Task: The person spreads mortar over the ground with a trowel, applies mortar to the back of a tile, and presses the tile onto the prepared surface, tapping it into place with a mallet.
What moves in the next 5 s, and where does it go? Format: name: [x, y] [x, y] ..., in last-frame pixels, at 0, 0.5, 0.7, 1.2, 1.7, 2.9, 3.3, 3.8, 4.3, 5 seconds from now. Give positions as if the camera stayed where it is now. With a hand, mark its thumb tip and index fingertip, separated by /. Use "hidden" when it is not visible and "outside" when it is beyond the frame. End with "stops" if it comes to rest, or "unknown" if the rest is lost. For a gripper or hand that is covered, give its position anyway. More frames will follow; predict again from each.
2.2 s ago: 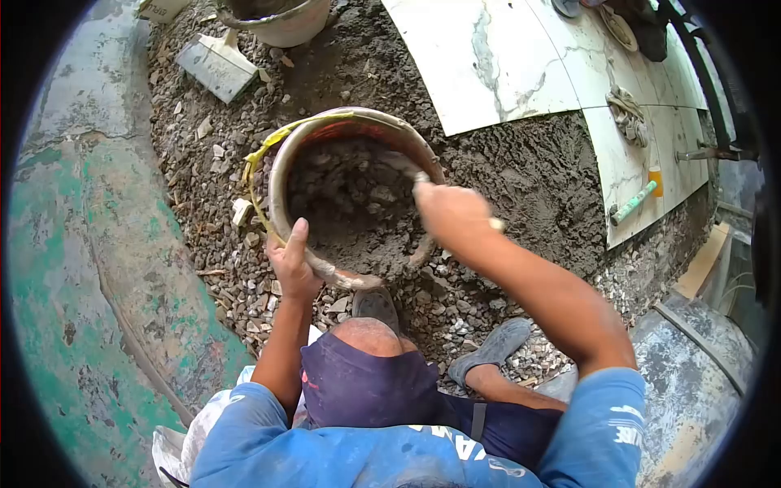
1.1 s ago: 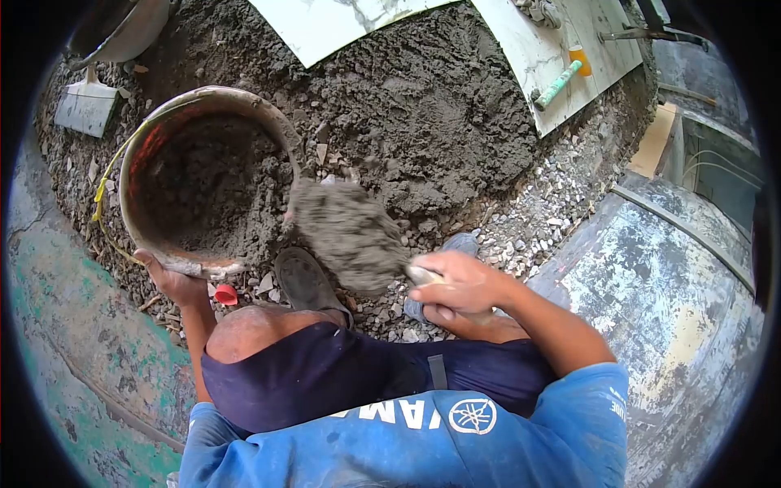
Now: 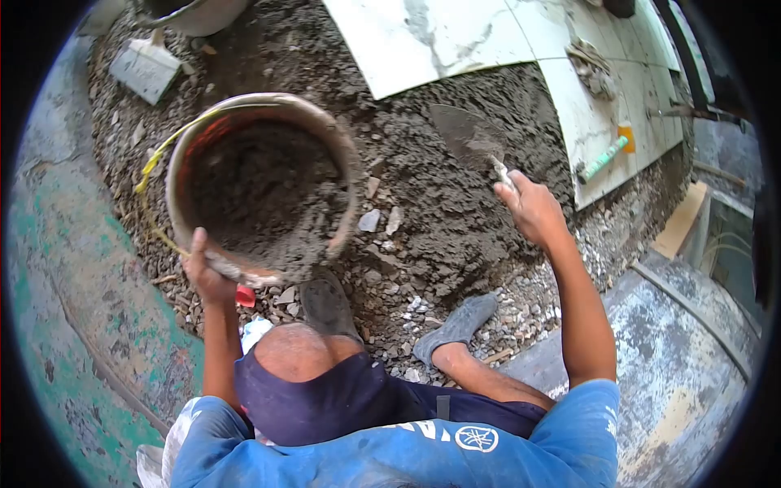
pointed trowel with wooden handle: [486, 151] [327, 194] [311, 234] [336, 237] [471, 201] [550, 112] [454, 159] [482, 141] [428, 155] [501, 133]
mortar bucket with yellow handle: [264, 189] [279, 179] [272, 184] [268, 185] stops
left hand: [196, 234]/[202, 218] [232, 217]/[220, 204] [209, 220]/[204, 201] [178, 237]/[197, 208] [102, 291]/[100, 271] [143, 463]/[62, 380] [162, 483]/[69, 389] outside/[74, 412] outside/[93, 347] outside/[115, 314]
right hand: [498, 187]/[511, 185] [350, 231]/[349, 218] [322, 265]/[329, 256] [361, 282]/[372, 266] [482, 234]/[480, 232] [550, 110]/[543, 126] [457, 172]/[461, 185] [485, 146]/[485, 164] [411, 178]/[417, 176] [492, 160]/[493, 157]

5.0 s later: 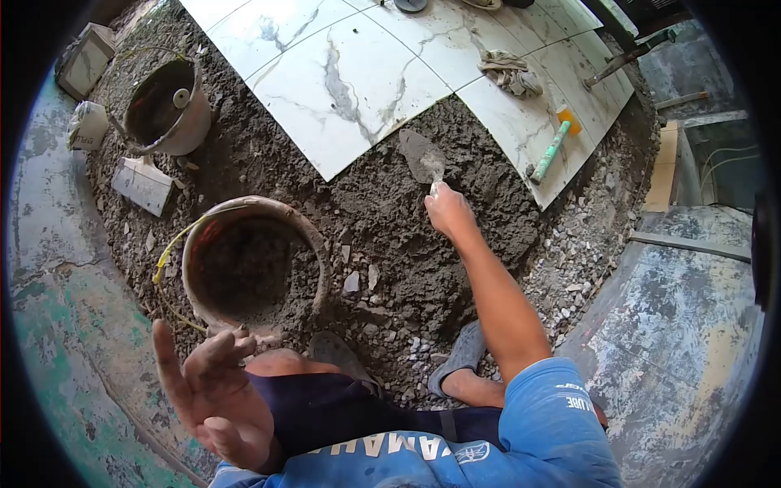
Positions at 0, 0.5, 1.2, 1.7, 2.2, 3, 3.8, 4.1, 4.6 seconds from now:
pointed trowel with wooden handle: [432, 173] [478, 151] [493, 190] [489, 199] [459, 150] [388, 203] [303, 252] [301, 298] [362, 288]
left hand: [208, 433]/[160, 321] [200, 431]/[154, 325] [211, 424]/[169, 319] [210, 436]/[160, 334] [207, 430]/[152, 332] [200, 445]/[148, 341] [207, 296]/[202, 283] [210, 298]/[208, 286] [201, 308]/[204, 292]
right hand: [430, 199]/[434, 196] [478, 156]/[484, 167] [492, 209]/[493, 210] [484, 196]/[476, 205] [446, 141]/[445, 153] [409, 214]/[415, 213] [329, 274]/[332, 269] [315, 314]/[321, 309] [378, 307]/[386, 299]

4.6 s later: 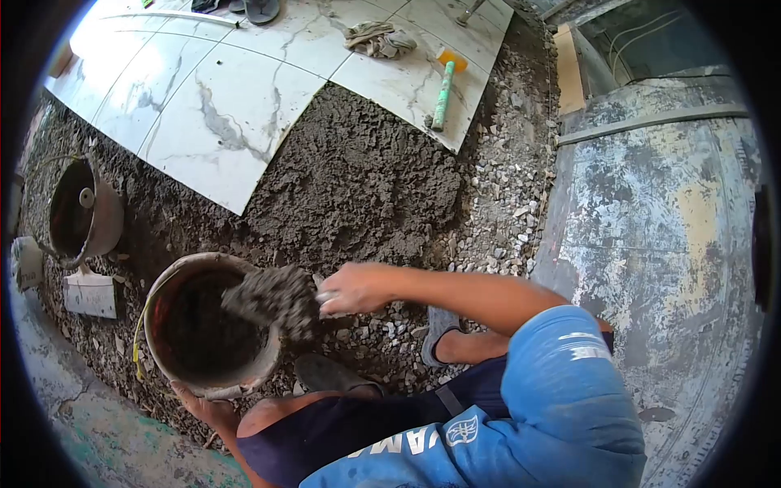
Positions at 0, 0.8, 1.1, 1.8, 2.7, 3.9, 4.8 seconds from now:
pointed trowel with wooden handle: [305, 300] [458, 193] [407, 161] [369, 132] [326, 114] [345, 128] [323, 231]
left hand: [182, 385]/[179, 369] [190, 379]/[167, 374] [191, 380]/[166, 375] [191, 380]/[165, 376] [189, 378]/[170, 374] [173, 383]/[176, 366] [170, 381]/[175, 362]
right hand: [326, 312]/[333, 301] [457, 193]/[451, 204] [408, 165]/[400, 176] [370, 130]/[362, 145] [325, 109]/[318, 124] [349, 131]/[354, 145] [333, 229]/[343, 242]

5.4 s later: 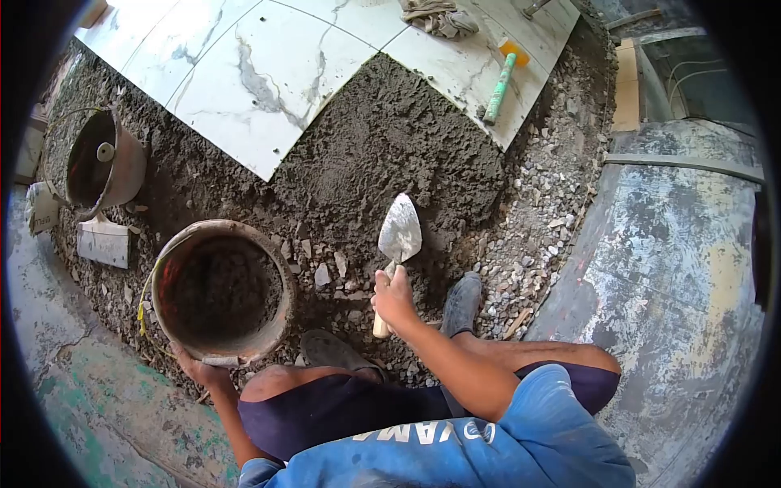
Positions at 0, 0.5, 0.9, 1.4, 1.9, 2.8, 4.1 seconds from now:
pointed trowel with wooden handle: [395, 250] [422, 197] [436, 247] [276, 257] [282, 314] [417, 292] [497, 169]
mortar bucket with yellow handle: [223, 293] [223, 292] [223, 290] [240, 287] [240, 284] [223, 297] [223, 297]
left hand: [174, 346]/[182, 326] [177, 346]/[176, 328] [187, 342]/[187, 328] [209, 328]/[194, 315] [209, 324]/[200, 314] [135, 412]/[123, 393] [181, 418]/[136, 372]
right hand: [371, 262]/[380, 262] [448, 221]/[447, 210] [456, 261]/[460, 246] [302, 260]/[310, 255] [299, 328]/[306, 318] [442, 299]/[443, 304] [504, 185]/[510, 190]

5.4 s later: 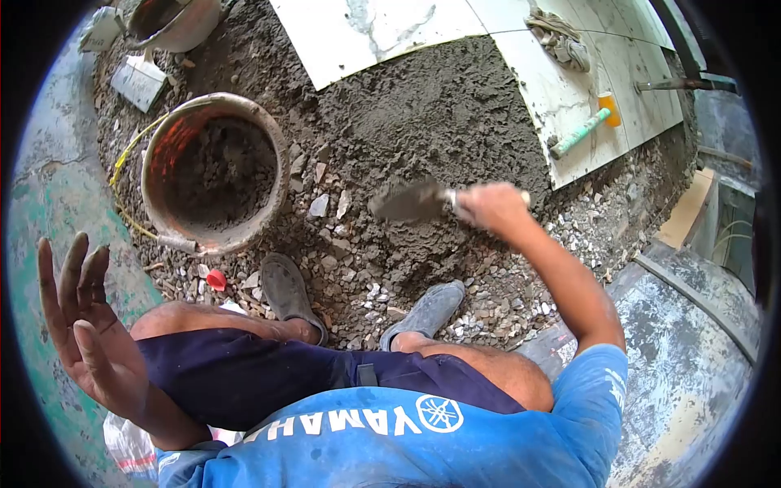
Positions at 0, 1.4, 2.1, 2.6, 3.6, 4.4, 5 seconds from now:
pointed trowel with wooden handle: [434, 200] [421, 89] [389, 97] [380, 101] [440, 57] [488, 95] [540, 105]
left hand: [68, 325]/[50, 248] [64, 366]/[43, 305] [67, 361]/[45, 300] [63, 342]/[43, 276] [32, 310]/[37, 224] [30, 302]/[34, 229] [60, 323]/[39, 237]
right hand: [459, 206]/[473, 204] [440, 101]/[460, 104] [404, 115]/[420, 117] [393, 119]/[407, 121] [437, 50]/[438, 62] [489, 90]/[492, 120] [543, 100]/[548, 118]

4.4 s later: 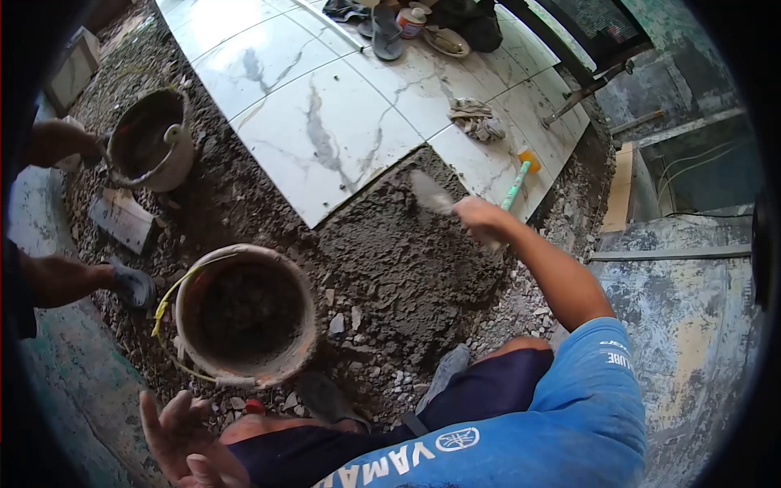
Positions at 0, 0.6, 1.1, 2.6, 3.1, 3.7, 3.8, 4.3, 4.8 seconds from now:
pointed trowel with wooden handle: [447, 205] [481, 192] [539, 273] [444, 300] [472, 221] [508, 275] [516, 275] [477, 254] [493, 267]
left hand: [186, 461]/[143, 391] [315, 446]/[228, 399] [331, 405]/[252, 361] [223, 476]/[172, 432] [219, 474]/[169, 431] [210, 441]/[171, 397] [228, 438]/[181, 393] [267, 414]/[209, 359] [264, 370]/[217, 313]
right hand: [448, 202]/[454, 222] [482, 187]/[489, 200] [541, 270]/[546, 281] [467, 302]/[467, 299] [477, 237]/[483, 235] [511, 291]/[517, 291] [513, 288]/[518, 288] [466, 255]/[465, 263] [483, 265]/[481, 275]

